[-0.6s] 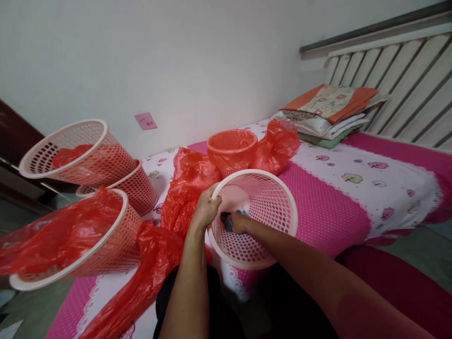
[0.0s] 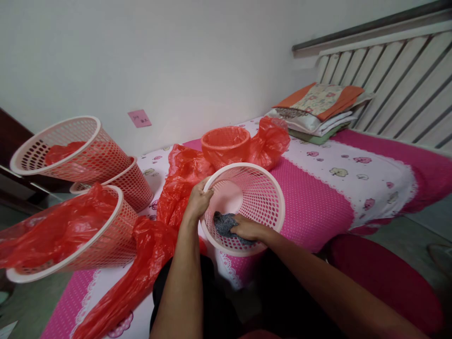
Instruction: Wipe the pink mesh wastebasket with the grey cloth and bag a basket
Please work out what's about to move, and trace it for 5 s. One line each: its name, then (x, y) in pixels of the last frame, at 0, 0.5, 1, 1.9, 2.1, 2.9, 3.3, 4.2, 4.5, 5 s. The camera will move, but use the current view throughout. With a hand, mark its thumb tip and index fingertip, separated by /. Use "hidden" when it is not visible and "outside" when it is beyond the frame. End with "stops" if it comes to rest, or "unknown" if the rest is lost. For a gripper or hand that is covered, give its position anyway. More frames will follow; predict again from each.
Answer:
grey cloth: (229, 226) (233, 237) (243, 235) (222, 229) (221, 228) (221, 221) (221, 216) (227, 208) (225, 210) (226, 217)
left hand: (215, 191)/(220, 177) (216, 190)/(221, 179) (217, 189)/(219, 178) (213, 203)/(212, 188) (211, 205)/(213, 190) (213, 204)/(216, 188) stops
right hand: (231, 231)/(225, 232) (241, 262)/(224, 240) (246, 247)/(234, 238) (227, 242)/(215, 224) (225, 243)/(212, 231) (223, 216)/(221, 212) (228, 224)/(219, 215) (231, 215)/(227, 210) (229, 215)/(227, 212) (231, 221)/(222, 215)

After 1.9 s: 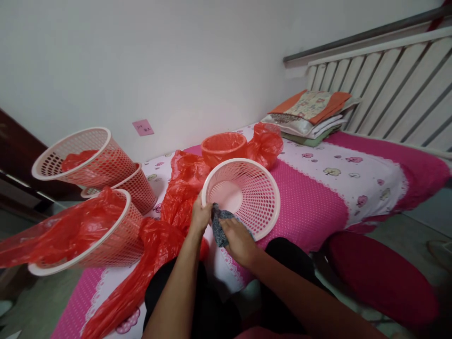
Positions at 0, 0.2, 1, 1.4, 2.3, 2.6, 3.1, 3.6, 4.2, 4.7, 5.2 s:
empty pink mesh wastebasket: (240, 200) (243, 207) (243, 207) (243, 206) (246, 208) (246, 208) (244, 207) (244, 207) (242, 207) (240, 205) (242, 198)
grey cloth: (222, 227) (221, 226) (222, 220) (221, 216) (227, 210) (226, 211) (227, 217) (229, 227) (248, 232) (243, 232) (226, 223)
right hand: (227, 239)/(216, 222) (225, 239)/(213, 228) (223, 215)/(222, 212) (228, 223)/(220, 214) (232, 216)/(228, 212) (230, 216)/(227, 213) (231, 220)/(223, 216) (236, 232)/(224, 226) (253, 235)/(250, 240) (254, 247)/(240, 232) (229, 237)/(226, 226)

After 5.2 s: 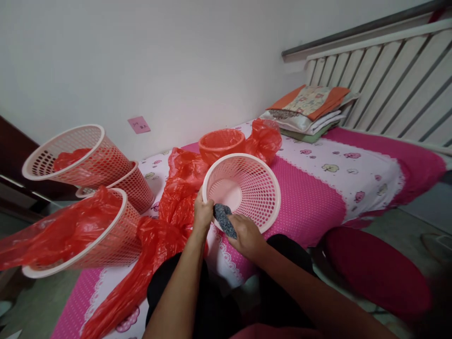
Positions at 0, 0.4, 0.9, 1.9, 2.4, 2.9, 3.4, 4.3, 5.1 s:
empty pink mesh wastebasket: (241, 195) (239, 200) stops
grey cloth: (225, 220) (235, 201) (218, 204) (317, 197) (241, 199) (220, 205) (220, 207) (220, 212) (218, 221)
right hand: (227, 234)/(224, 223) (237, 205)/(232, 198) (215, 212)/(215, 208) (325, 189)/(310, 184) (240, 200)/(237, 193) (220, 208)/(221, 206) unknown

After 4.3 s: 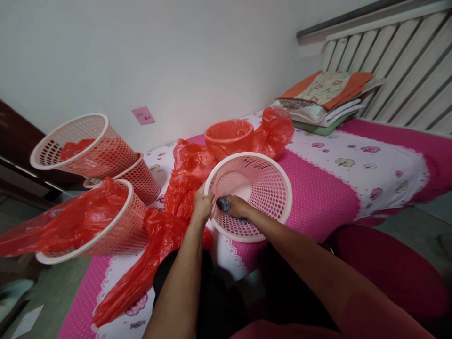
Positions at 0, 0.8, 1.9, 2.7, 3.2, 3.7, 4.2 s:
empty pink mesh wastebasket: (247, 196) (247, 196) (243, 194) (238, 193) (242, 195) stops
grey cloth: (225, 205) (224, 215) (244, 222) (223, 218) (229, 187) (223, 202) (219, 204)
left hand: (214, 195)/(216, 180) (213, 195)/(215, 181) (211, 195)/(213, 182) (208, 195)/(207, 182) (209, 198)/(210, 182) stops
right hand: (225, 212)/(223, 210) (223, 227)/(216, 206) (251, 241)/(235, 221) (225, 234)/(216, 214) (229, 192)/(225, 189) (217, 207)/(213, 202) (217, 216)/(210, 200)

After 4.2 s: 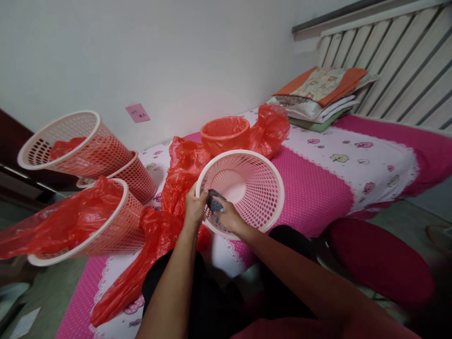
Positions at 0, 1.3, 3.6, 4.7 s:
grey cloth: (215, 202) (223, 196) (226, 220) (218, 203)
left hand: (210, 191)/(208, 181) (208, 195)/(209, 180) (203, 197)/(201, 179) (205, 199)/(208, 182)
right hand: (214, 213)/(207, 197) (223, 202)/(220, 198) (226, 243)/(215, 225) (214, 204)/(210, 199)

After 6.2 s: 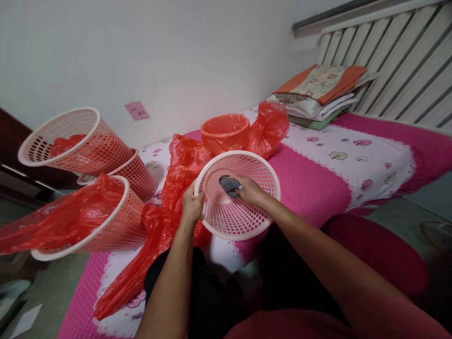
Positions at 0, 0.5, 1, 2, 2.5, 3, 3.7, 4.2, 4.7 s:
empty pink mesh wastebasket: (237, 194) (238, 195) (237, 195) (238, 196) (241, 201) (238, 201) (235, 195) (221, 182) (222, 178)
grey cloth: (230, 186) (219, 200) (219, 205) (238, 186) (224, 200) (226, 214) hidden hidden (282, 219)
left hand: (205, 192)/(207, 178) (206, 194)/(208, 177) (206, 191)/(207, 177) (205, 195)/(210, 179) (207, 197)/(213, 180) (206, 196)/(213, 181) (204, 192)/(205, 176) (191, 189)/(190, 178) (186, 174)/(172, 162)
right hand: (234, 191)/(224, 185) (218, 207)/(212, 205) (222, 214)/(212, 210) (247, 196)/(231, 184) (223, 208)/(219, 205) (234, 220)/(220, 217) unknown

